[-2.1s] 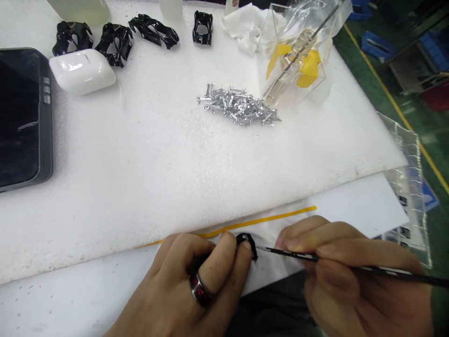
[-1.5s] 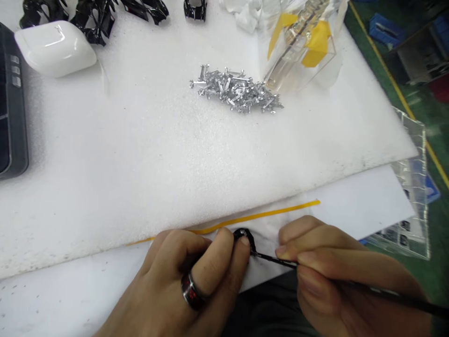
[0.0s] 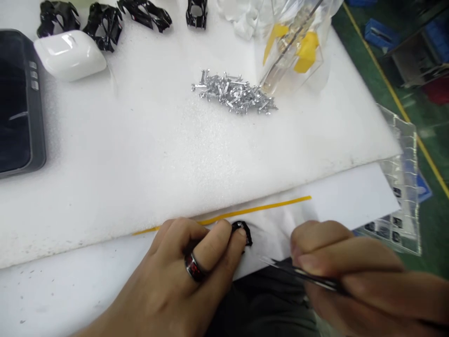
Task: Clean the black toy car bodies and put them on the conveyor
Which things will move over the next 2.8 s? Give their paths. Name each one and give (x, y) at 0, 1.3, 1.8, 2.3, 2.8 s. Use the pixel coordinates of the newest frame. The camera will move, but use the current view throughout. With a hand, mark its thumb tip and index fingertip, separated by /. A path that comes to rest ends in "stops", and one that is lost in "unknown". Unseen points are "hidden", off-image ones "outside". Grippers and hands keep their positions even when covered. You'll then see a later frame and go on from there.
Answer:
black toy car body: (241, 233) (241, 244) (241, 234) stops
black tweezers: (319, 279) (335, 116) stops
white glue bottle with long nozzle: hidden (424, 22) (429, 210) (399, 239) (369, 236)
left hand: (222, 267)/(247, 230) (238, 259)/(259, 242) (231, 260)/(249, 231) (225, 259)/(247, 232) (218, 254)/(242, 229)
right hand: (322, 270)/(344, 273) (391, 45)/(369, 48) (435, 207)/(392, 179) (386, 225)/(328, 226) (382, 236)/(321, 229)

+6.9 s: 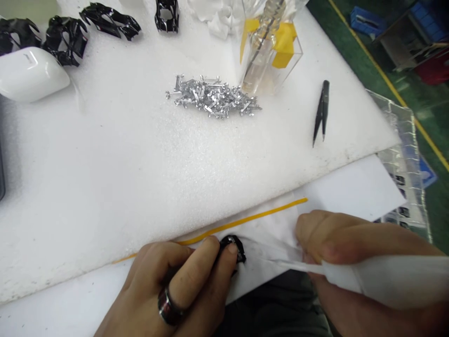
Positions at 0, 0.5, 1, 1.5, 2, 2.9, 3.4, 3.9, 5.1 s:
black toy car body: (232, 249) (230, 256) (230, 265) (229, 264) (229, 266) (233, 248) (233, 248) (233, 248) (228, 266)
thin metal rod: (261, 45) (261, 45) (261, 45) (260, 49) hidden (286, 219) (288, 230) (290, 233) hidden
left hand: (208, 274)/(232, 246) (217, 276)/(238, 248) (222, 279)/(246, 264) (228, 272)/(246, 266) (225, 281)/(246, 261) (218, 278)/(234, 245) (215, 279)/(233, 244) (213, 277)/(233, 245) (222, 280)/(247, 265)

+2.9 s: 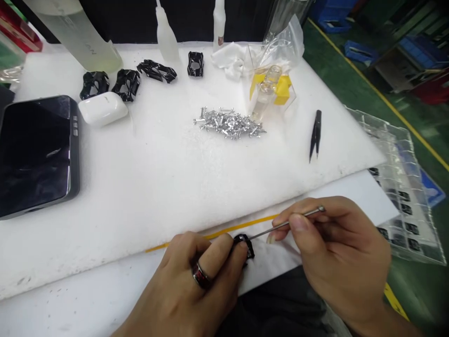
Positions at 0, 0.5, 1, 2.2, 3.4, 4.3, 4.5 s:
black toy car body: (243, 246) (243, 247) (243, 247) (240, 257) (242, 249) stops
black tweezers: (316, 135) (316, 135) (316, 135) (316, 135) (362, 156) (335, 262) (320, 269)
thin metal rod: (288, 223) (290, 232) (291, 234) (353, 6) (272, 81) stops
left hand: (230, 272)/(245, 243) (228, 274)/(244, 242) (225, 273)/(244, 243) (236, 268)/(256, 257) (234, 270)/(249, 247) stops
right hand: (286, 218)/(297, 218) (289, 221)/(306, 225) (288, 226)/(304, 232) unknown

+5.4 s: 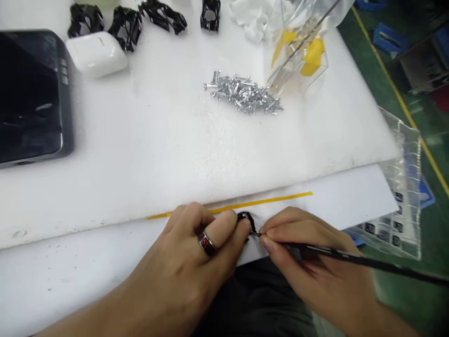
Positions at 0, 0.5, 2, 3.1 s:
black toy car body: (245, 223) (244, 226) (245, 232) hidden
black tweezers: (347, 257) (362, 237) outside hidden
left hand: (229, 252)/(252, 220) (233, 244)/(254, 221) (233, 240)/(256, 227) unknown
right hand: (267, 239)/(270, 246) (267, 219)/(266, 219) outside (438, 201)/(358, 168)

